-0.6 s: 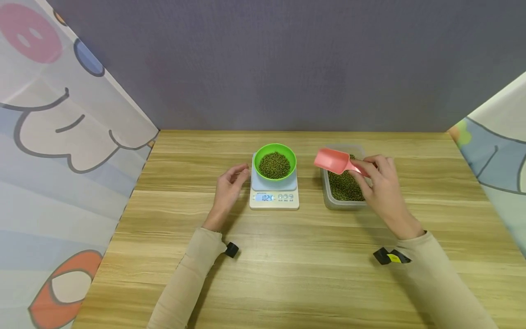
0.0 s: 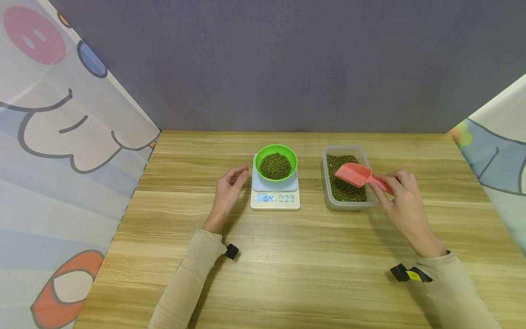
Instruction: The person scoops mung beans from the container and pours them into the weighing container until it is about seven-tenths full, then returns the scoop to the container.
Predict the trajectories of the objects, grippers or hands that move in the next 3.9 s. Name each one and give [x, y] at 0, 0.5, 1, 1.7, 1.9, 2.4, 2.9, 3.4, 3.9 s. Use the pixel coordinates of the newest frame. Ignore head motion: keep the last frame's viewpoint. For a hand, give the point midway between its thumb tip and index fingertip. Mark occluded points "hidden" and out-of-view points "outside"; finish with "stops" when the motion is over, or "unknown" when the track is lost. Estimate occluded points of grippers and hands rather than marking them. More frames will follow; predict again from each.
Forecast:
pink plastic scoop: [359, 176] [364, 189] [360, 190] [358, 185] [356, 184] [350, 179] [347, 175] stops
right hand: [377, 184] [379, 190] [377, 194] [372, 188] [371, 187] [362, 184] stops

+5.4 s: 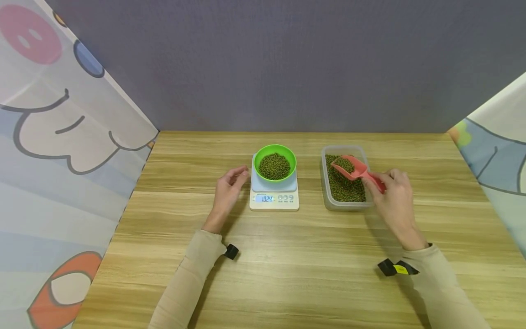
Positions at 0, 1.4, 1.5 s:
pink plastic scoop: [354, 169] [302, 150] [302, 150]
right hand: [372, 179] [317, 149] [315, 149]

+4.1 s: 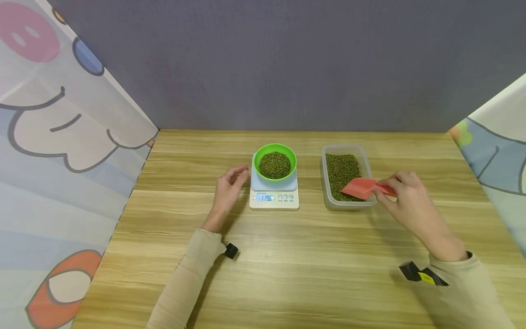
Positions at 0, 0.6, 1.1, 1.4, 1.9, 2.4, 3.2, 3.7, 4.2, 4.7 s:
pink plastic scoop: [364, 188] [360, 190] [355, 184] [351, 179] [346, 173] [343, 170] [348, 170] [351, 169] [353, 167] [351, 159]
right hand: [383, 192] [375, 191] [372, 187] [365, 184] [358, 178] [353, 176] [362, 178] [366, 179] [370, 178] [369, 169]

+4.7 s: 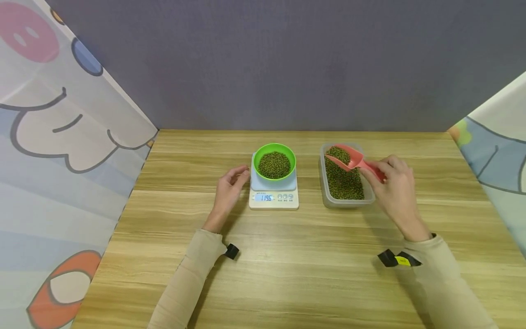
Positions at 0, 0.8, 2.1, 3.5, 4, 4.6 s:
pink plastic scoop: [350, 159] [302, 151] [299, 150] [340, 157] [347, 162] [346, 171]
left hand: [245, 170] [245, 170] [246, 170] [236, 175] [232, 176] [231, 178]
right hand: [369, 169] [317, 153] [313, 145] [355, 166] [363, 171] [360, 178]

